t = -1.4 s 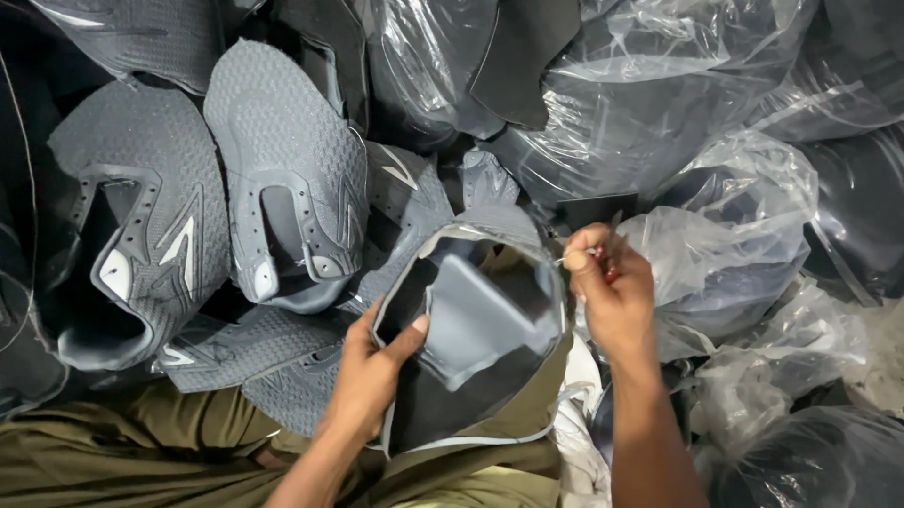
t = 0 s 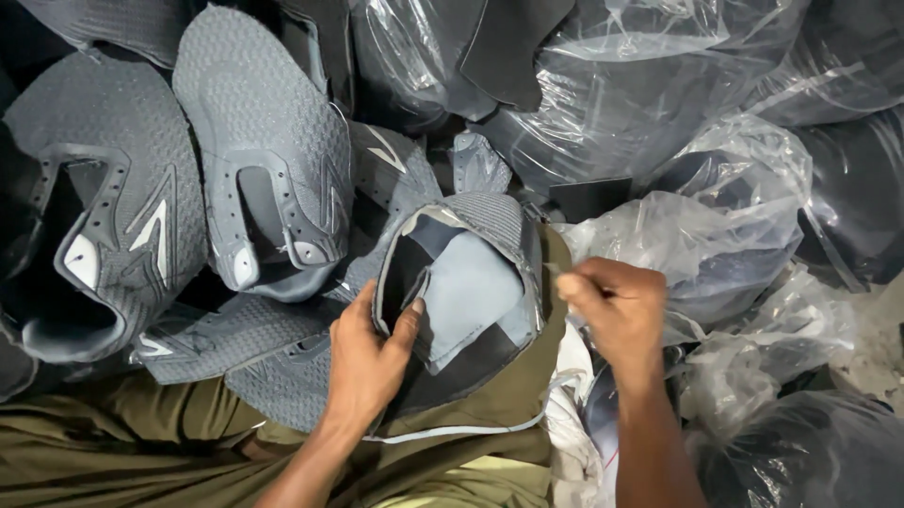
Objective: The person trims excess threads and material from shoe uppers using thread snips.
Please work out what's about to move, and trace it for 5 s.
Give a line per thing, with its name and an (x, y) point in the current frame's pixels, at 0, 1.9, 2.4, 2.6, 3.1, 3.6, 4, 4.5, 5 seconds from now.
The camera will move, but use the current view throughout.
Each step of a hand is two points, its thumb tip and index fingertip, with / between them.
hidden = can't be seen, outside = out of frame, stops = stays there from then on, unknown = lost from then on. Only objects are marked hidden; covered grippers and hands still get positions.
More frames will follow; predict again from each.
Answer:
red-handled thread snips: (582, 282) (556, 197) (490, 152) (484, 147) (449, 160) (657, 170) (652, 233) (635, 192) (684, 228)
gray shoe upper: (459, 303) (328, 415) hidden hidden hidden hidden hidden hidden hidden
gray shoe upper: (388, 190) (388, 190) (388, 190) (388, 190) (410, 197) (499, 103) (584, 162) (546, 139) (550, 180)
gray shoe upper: (264, 155) (264, 155) (264, 155) (264, 155) (264, 155) (256, 63) (305, 136) stops
left hand: (417, 306)/(399, 287) (208, 412)/(207, 395) unknown
right hand: (556, 281)/(568, 288) (537, 179)/(512, 185) (474, 138)/(456, 155) (464, 137)/(450, 153) (423, 173)/(446, 176) (589, 166)/(630, 153) (639, 209)/(649, 236) (614, 181)/(632, 208) (623, 229)/(645, 250)

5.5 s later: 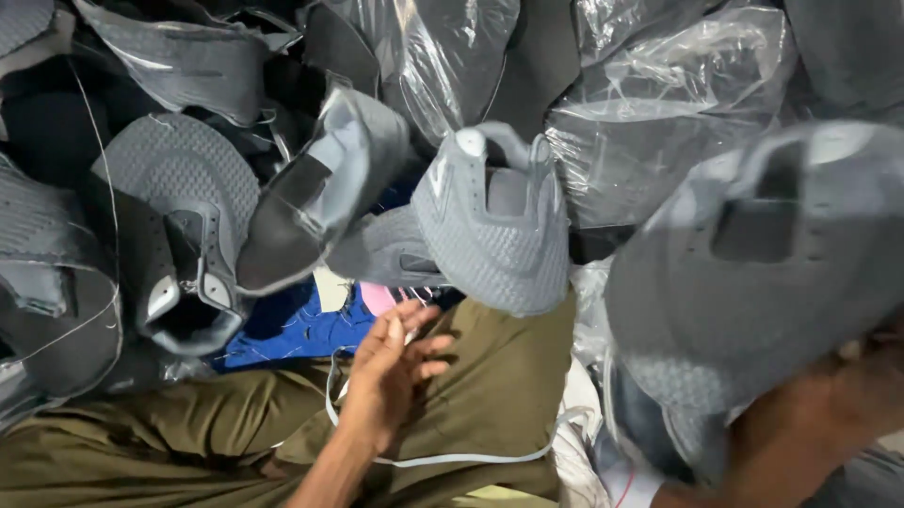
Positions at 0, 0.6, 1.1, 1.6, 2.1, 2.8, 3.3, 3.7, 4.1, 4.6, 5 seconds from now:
red-handled thread snips: (668, 280) (666, 281) (539, 216) (526, 250) (610, 361) (642, 396) (606, 307) (553, 303) (527, 299) (527, 304) (523, 314)
gray shoe upper: (756, 268) (595, 418) (595, 418) (532, 331) (549, 329) (533, 351) (542, 352) (525, 347) (517, 344) (514, 344) (505, 346)
gray shoe upper: (492, 219) (551, 288) (445, 202) (420, 205) stops
gray shoe upper: (388, 251) (448, 205) (341, 120) (320, 164) stops
left hand: (395, 325)/(417, 307) (449, 232)/(455, 224) (315, 185)/(265, 167) (490, 341)/(458, 278) (490, 350)/(460, 293) (474, 354)/(472, 335) (502, 312)/(504, 284) (491, 304)/(483, 296) (482, 304)/(482, 296) (473, 297)/(464, 297) (453, 337)/(454, 320)
right hand: (858, 317)/(877, 331) (620, 287)/(642, 280) (503, 229)/(528, 243) (498, 255)/(511, 241) (583, 385)/(601, 360) (611, 397)/(603, 348) (570, 330)/(584, 286) (540, 324)/(541, 283) (518, 318)/(531, 293) (515, 319)/(529, 300) (517, 339)/(525, 305)

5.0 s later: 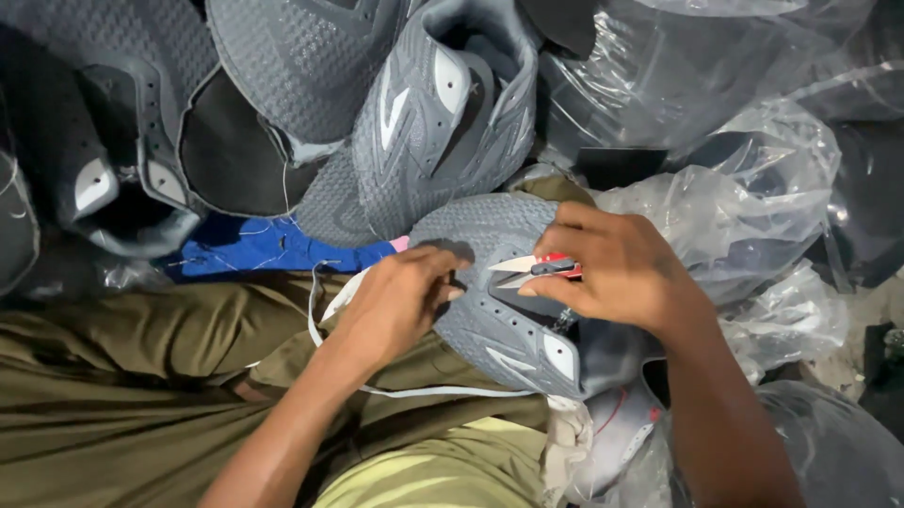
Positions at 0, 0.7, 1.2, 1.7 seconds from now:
red-handled thread snips: (540, 268) (510, 281) (609, 278) (661, 242)
gray shoe upper: (511, 299) (504, 298) (516, 297) (544, 275)
left hand: (455, 284)/(459, 265) (452, 286)/(457, 278) (350, 247)/(340, 238) (473, 282)/(470, 247)
right hand: (530, 295)/(544, 257) (503, 300)/(523, 274) (607, 323)/(597, 252) (664, 271)/(673, 247)

